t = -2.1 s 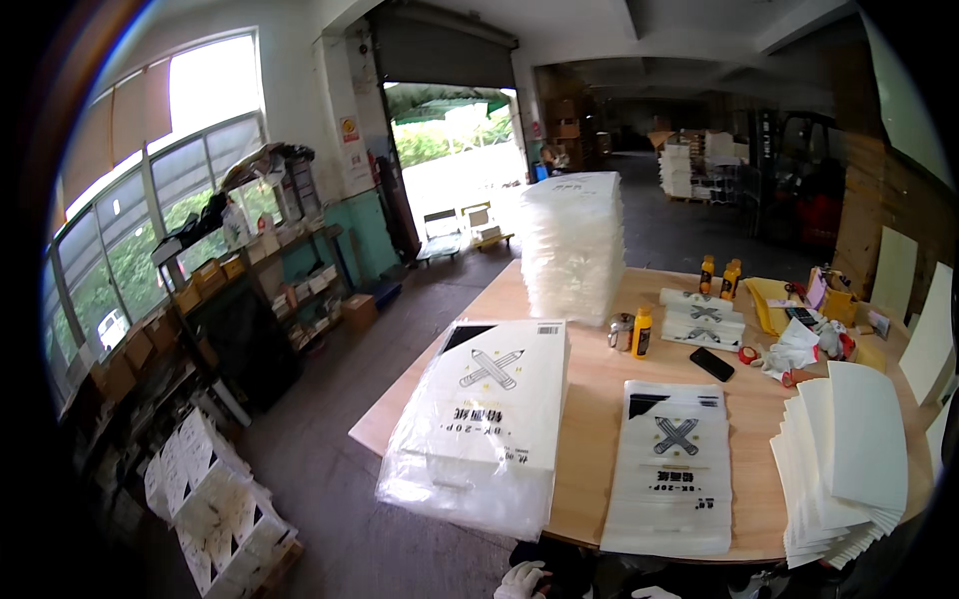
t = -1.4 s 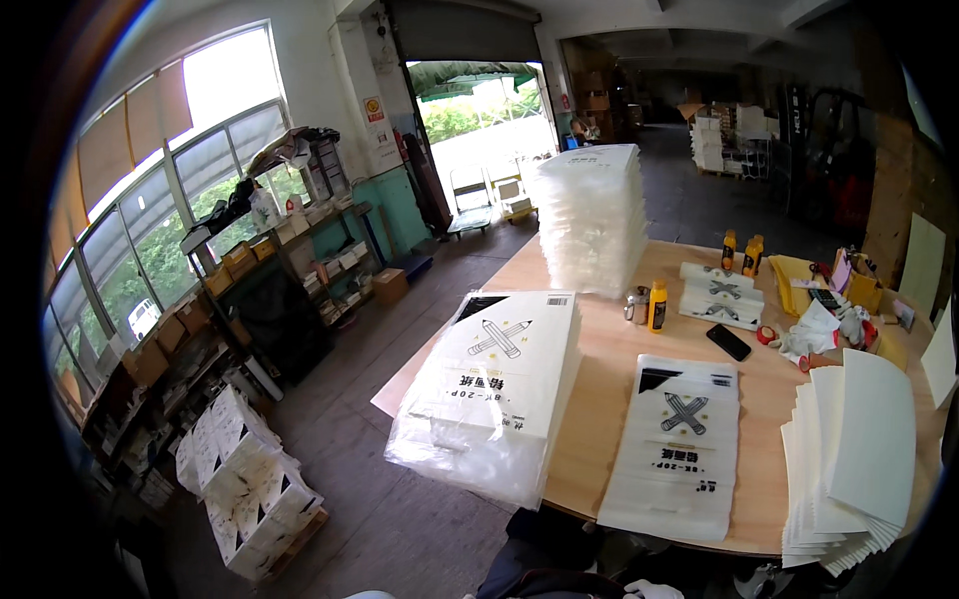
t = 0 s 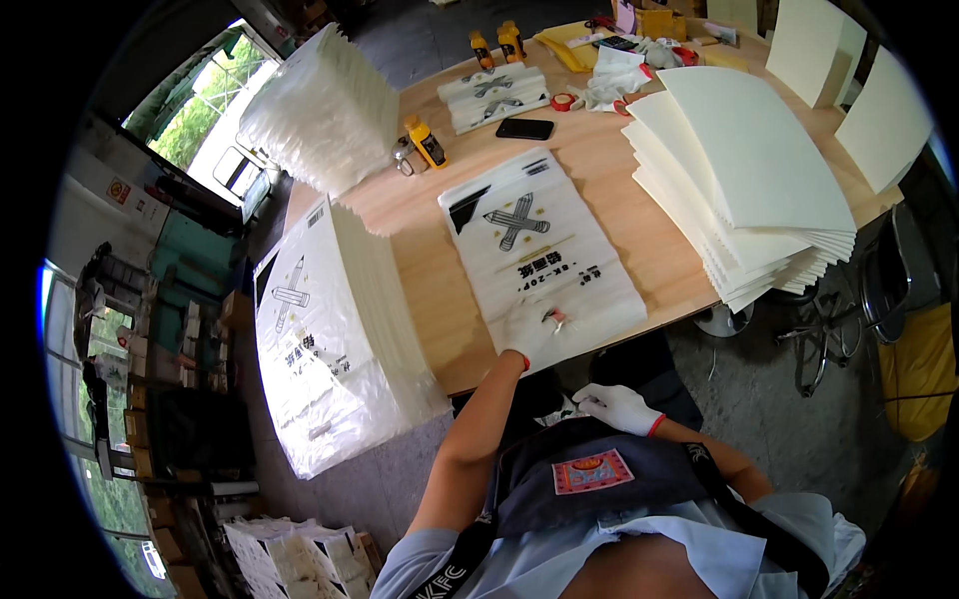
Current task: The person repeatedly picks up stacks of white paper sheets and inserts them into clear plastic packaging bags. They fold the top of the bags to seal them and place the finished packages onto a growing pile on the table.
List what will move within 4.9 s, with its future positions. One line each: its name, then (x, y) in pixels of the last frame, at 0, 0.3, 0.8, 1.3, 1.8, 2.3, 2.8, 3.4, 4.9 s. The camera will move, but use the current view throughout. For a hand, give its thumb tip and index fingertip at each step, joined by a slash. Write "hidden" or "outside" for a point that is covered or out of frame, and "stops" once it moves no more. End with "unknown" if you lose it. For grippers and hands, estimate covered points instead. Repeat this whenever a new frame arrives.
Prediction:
clear printed plastic bag: (538, 258) (537, 258) (538, 260) (544, 263) (562, 273) (537, 270) (537, 270) (537, 270) (531, 253)
bundle of white paper sheets: (754, 150) (754, 150) (754, 150) (754, 150) (767, 150) (766, 142) (687, 253) (650, 287) (599, 289)
left hand: (560, 318)/(553, 315) (556, 321)/(554, 323) (516, 256)/(516, 241) (564, 257)/(572, 237) (571, 267)/(562, 221) (697, 251)/(696, 235) (607, 292)/(613, 271) (553, 319)/(509, 264) (631, 380)/(646, 373)
right hand: (585, 405)/(582, 397) (584, 393)/(582, 387) (573, 296)/(583, 302) (545, 299)/(548, 284) (756, 228)/(748, 208) (758, 212)/(757, 200) (790, 287)/(793, 246) (699, 376)/(703, 353) (631, 321)/(623, 314)

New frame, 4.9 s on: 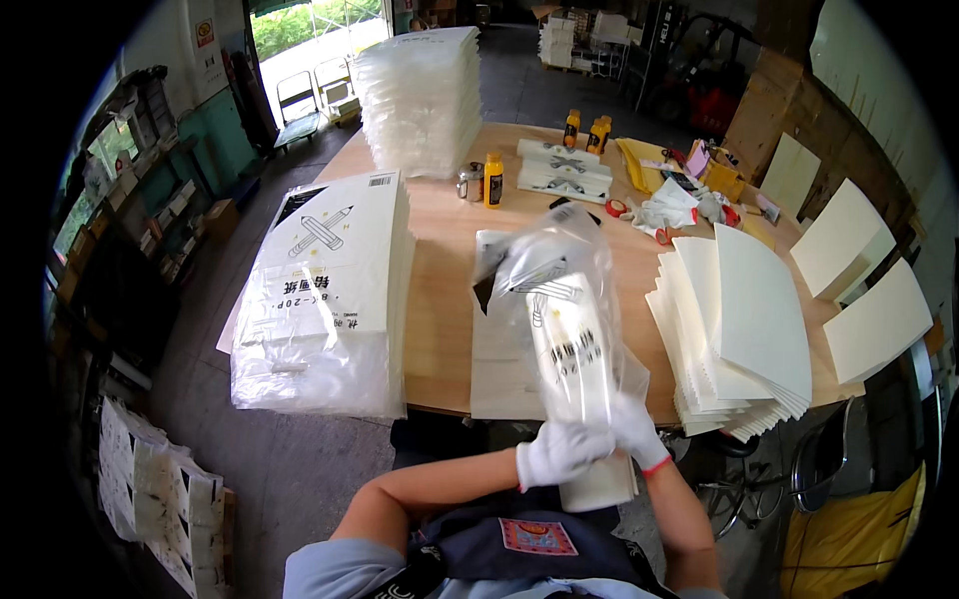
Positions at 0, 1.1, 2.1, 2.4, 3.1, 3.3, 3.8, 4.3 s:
clear printed plastic bag: (557, 314) (531, 427) (527, 361) (540, 380) (463, 312) (317, 243) (320, 263) (320, 263)
bundle of white paper sheets: (578, 374) (531, 426) (530, 357) (543, 369) (462, 305) (317, 238) (320, 261) (320, 261)
clear printed plastic bag: (502, 344) (502, 344) (502, 344) (502, 344) (502, 344) (502, 344) (502, 344) (540, 319)
left hand: (591, 453)/(607, 451) (452, 522)/(445, 521) (544, 458)/(538, 453) (490, 475)/(488, 482) (399, 406)/(390, 406) (225, 327)/(234, 320) (471, 427)/(469, 426) (551, 380)/(548, 379)
right hand: (600, 409)/(593, 402) (578, 542)/(589, 546) (566, 406)/(561, 400) (600, 404)/(592, 401) (518, 371)/(503, 367) (410, 285)/(409, 306) (481, 462)/(485, 473) (564, 455)/(557, 464)

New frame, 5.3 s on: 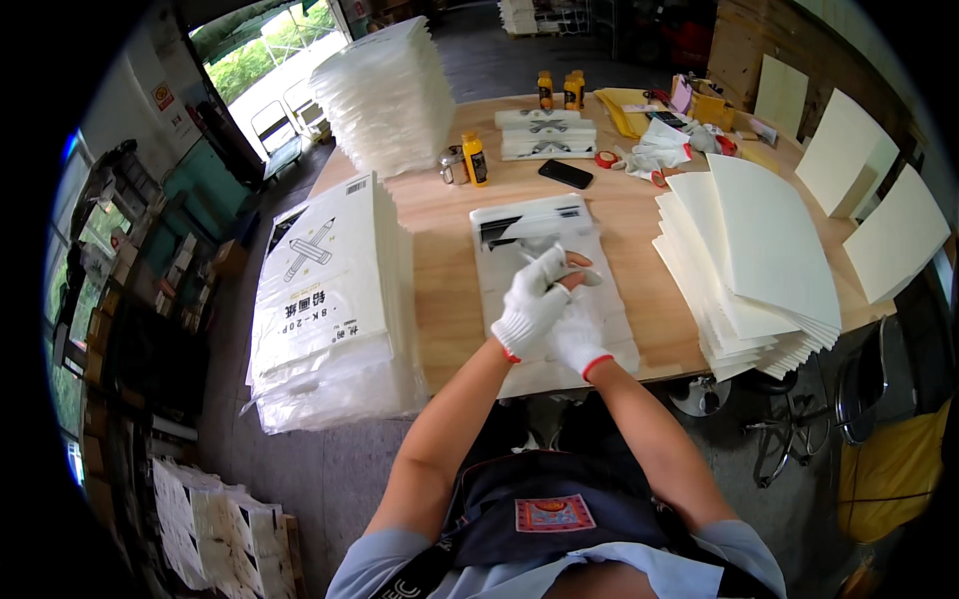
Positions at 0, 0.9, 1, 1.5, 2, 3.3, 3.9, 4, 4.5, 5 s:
clear printed plastic bag: (548, 292) (554, 285) (554, 285) (554, 285) (540, 294) (533, 344) (545, 400) (547, 395) (544, 338) (546, 340)
bundle of white paper sheets: (772, 240) (766, 234) (771, 229) (685, 322) (660, 343) (542, 380) (546, 402) (548, 397) (543, 328) (544, 332)
left hand: (580, 281)/(583, 266) (643, 353)/(649, 333) (674, 343)/(678, 327) (619, 342)/(613, 322) (552, 299)/(544, 260) (533, 446)/(541, 434) (500, 527)/(489, 525) (503, 519)/(494, 515) (474, 458)/(464, 457) (491, 383)/(490, 383)
right hand: (545, 321)/(550, 303) (742, 294)/(743, 279) (761, 283)/(761, 268) (751, 370)/(755, 336) (680, 414)/(687, 399) (626, 403)/(633, 386) (610, 505)/(609, 506) (600, 496)/(595, 498) (640, 429)/(636, 440) (633, 393)/(617, 396)

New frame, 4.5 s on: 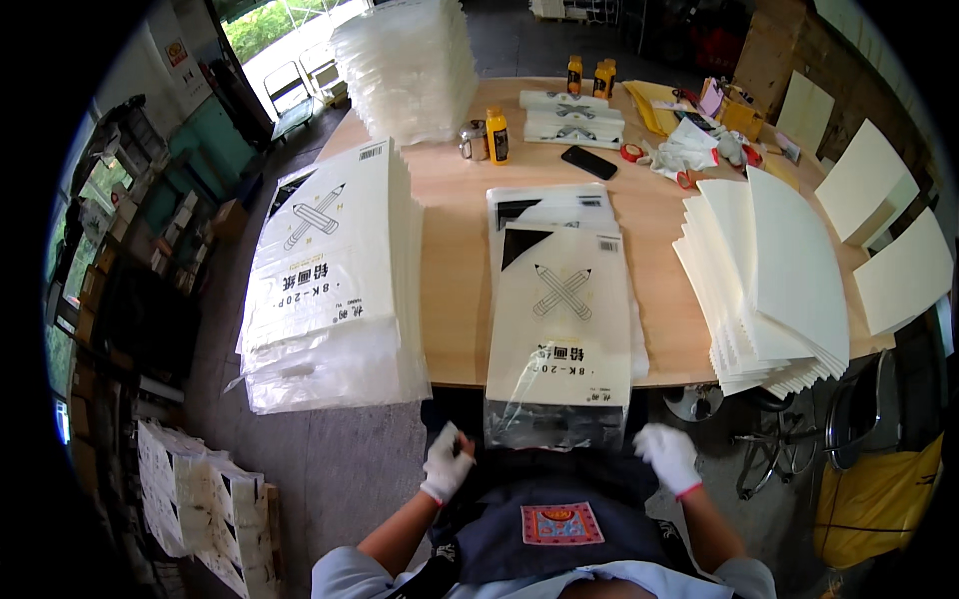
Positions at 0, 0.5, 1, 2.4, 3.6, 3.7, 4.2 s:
clear printed plastic bag: (560, 329) (562, 331) (322, 252) stops
bundle of white paper sheets: (560, 319) (562, 324) (321, 244) stops
clear printed plastic bag: (551, 210) (551, 210) (551, 210) (563, 281) (606, 278) stops
bundle of white paper sheets: (794, 262) (794, 262) (794, 262) (794, 262) (803, 266) (805, 266) (740, 327)
left hand: (473, 445)/(464, 443) (504, 373)/(503, 372) (218, 331)/(229, 318) (552, 277)/(557, 276) (644, 348)/(651, 330) (644, 352)/(651, 333) (680, 333)/(681, 335)
right hand: (645, 435)/(639, 445) (643, 397)/(625, 398) (401, 276)/(418, 297) (592, 317)/(592, 317) (763, 313)/(768, 299) (765, 311)/(769, 299) (760, 403)/(789, 365)

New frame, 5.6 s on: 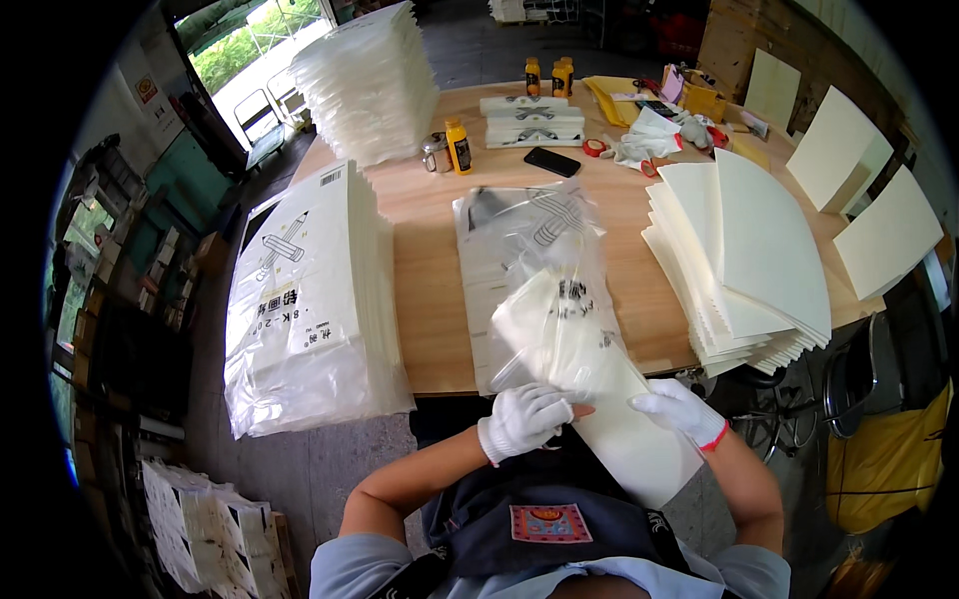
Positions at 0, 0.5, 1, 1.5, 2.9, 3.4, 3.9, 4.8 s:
clear printed plastic bag: (547, 285) (568, 270) (532, 327) (542, 384) (542, 348) (515, 327) (268, 294) (302, 273)
bundle of white paper sheets: (596, 382) (592, 328) (543, 361) (542, 384) (541, 336) (516, 319) (267, 285) (303, 270)
clear printed plastic bag: hidden (514, 247) (514, 247) (514, 247) (514, 247) (514, 247) (514, 247) (544, 282)
left hand: (561, 414)/(585, 404) (625, 377)/(647, 369) (577, 423)/(582, 413) (482, 488)/(472, 487) (462, 427)/(462, 425) (482, 381)/(469, 388) (232, 376)/(240, 375) (553, 353)/(545, 350)
right hand: (638, 401)/(623, 399) (602, 365)/(598, 351) (605, 394)/(613, 365) (622, 478)/(633, 484) (599, 412)/(588, 407) (578, 403)/(560, 395) (348, 304)/(381, 321) (558, 418)/(552, 431)

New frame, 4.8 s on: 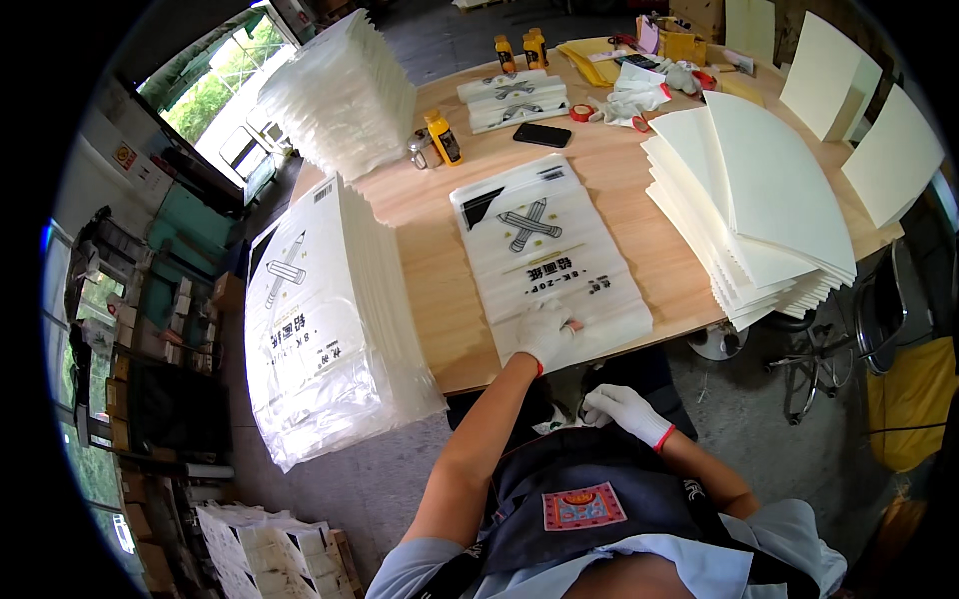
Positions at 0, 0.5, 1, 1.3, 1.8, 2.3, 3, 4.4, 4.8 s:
clear printed plastic bag: (548, 262) (555, 262) (561, 267) (561, 254) (590, 258) (563, 260) (563, 260) (541, 282) (539, 267)
bundle of white paper sheets: (779, 180) (779, 180) (779, 180) (779, 180) (783, 181) (785, 192) (717, 252) (609, 337) (580, 335)
left hand: (577, 329)/(569, 327) (562, 301)/(559, 306) (531, 247)/(531, 234) (588, 272)/(589, 258) (590, 286)/(560, 247) (669, 285)/(690, 280) (685, 389)/(690, 310) (581, 373)/(578, 365) (618, 350)/(619, 337)
right hand: (592, 395)/(588, 409) (587, 332)/(580, 343) (611, 327)/(620, 349) (556, 302)/(565, 290) (753, 244)/(746, 226) (756, 261)/(762, 252) (699, 345)/(705, 334) (651, 374)/(661, 372) (611, 356)/(608, 350)

